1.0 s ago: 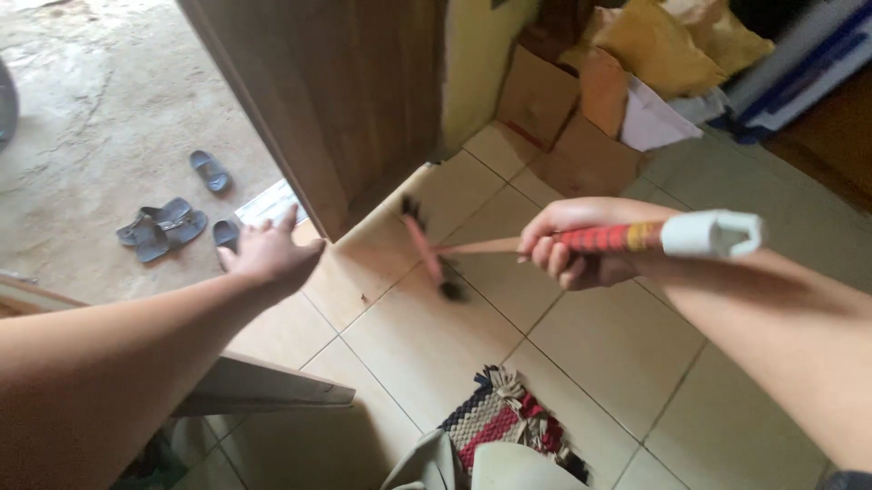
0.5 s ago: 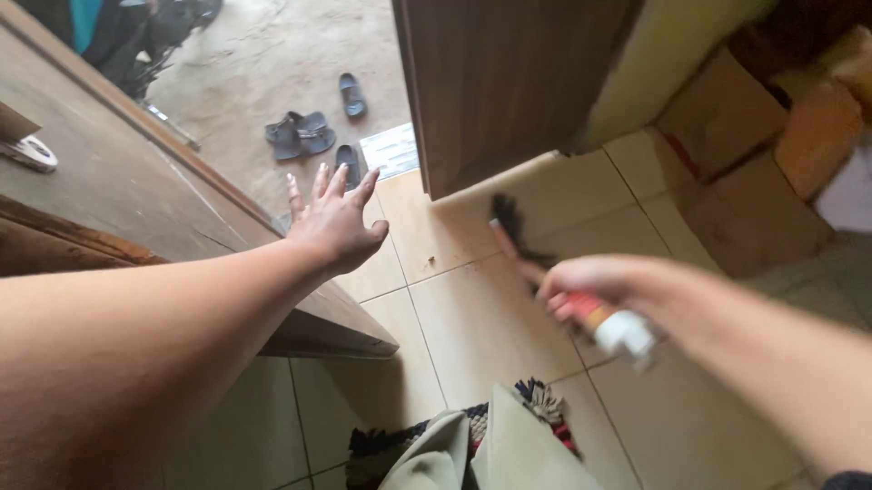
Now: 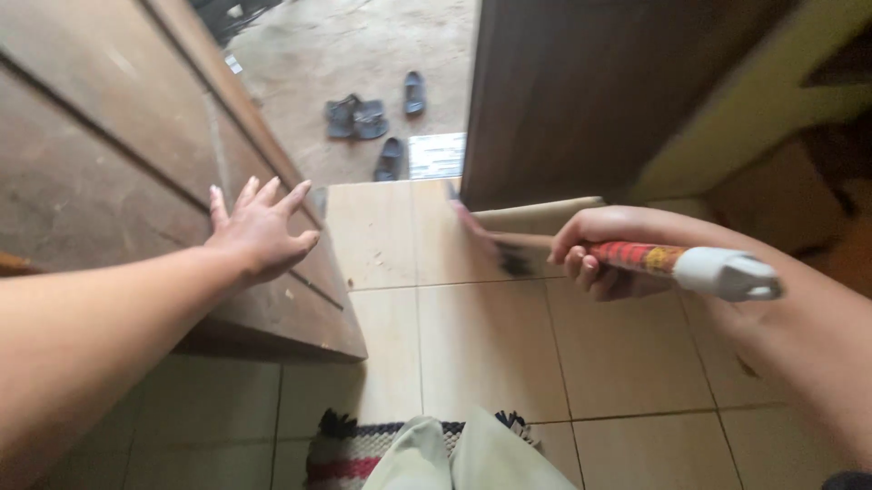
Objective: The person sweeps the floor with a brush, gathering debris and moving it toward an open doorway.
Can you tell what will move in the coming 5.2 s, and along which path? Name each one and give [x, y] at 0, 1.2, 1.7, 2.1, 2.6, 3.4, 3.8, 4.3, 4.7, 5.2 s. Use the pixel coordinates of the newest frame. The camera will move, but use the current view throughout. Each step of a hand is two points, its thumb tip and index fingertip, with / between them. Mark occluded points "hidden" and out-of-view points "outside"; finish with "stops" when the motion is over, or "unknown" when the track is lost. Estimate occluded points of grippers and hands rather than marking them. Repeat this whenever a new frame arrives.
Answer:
broom with pink head and wooden handle: [550, 244] [312, 122] [361, 137] [295, 116] [346, 87] [349, 81] [347, 81] [356, 68] [369, 81] [377, 35]
brown paneled wooden door: [150, 177] [42, 147] [44, 154] [13, 167] [35, 118] [14, 73] [4, 68] [30, 41] [21, 36] [9, 35]
left hand: [318, 236]/[307, 179] [150, 134]/[74, 102] [164, 149]/[86, 108] [163, 152]/[91, 100] [213, 129]/[192, 71] [253, 120]/[236, 76] [246, 115]/[230, 74] [252, 90]/[240, 45] [249, 72]/[233, 35] [246, 69]/[232, 28]
right hand: [555, 258]/[567, 253] [322, 117]/[336, 125] [367, 134]/[381, 134] [311, 110]/[324, 112] [353, 94]/[367, 99] [357, 92]/[369, 96] [360, 76]/[367, 83] [358, 78]/[368, 82] [376, 81]/[385, 84] [375, 24]/[374, 41]

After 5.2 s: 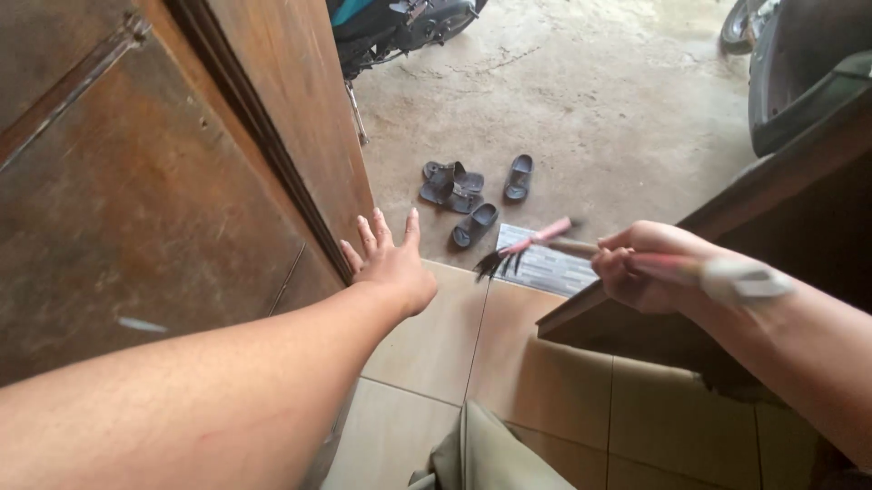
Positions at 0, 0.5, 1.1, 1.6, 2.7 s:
broom with pink head and wooden handle: [597, 253] [598, 202] [600, 269] outside outside
brown paneled wooden door: [143, 231] [149, 194] stops
left hand: [421, 279]/[410, 210] [500, 221]/[471, 167] [548, 264]/[530, 200] outside/[728, 413] outside
right hand: [600, 242]/[587, 256] [604, 196]/[612, 205] [624, 307]/[631, 317] outside outside

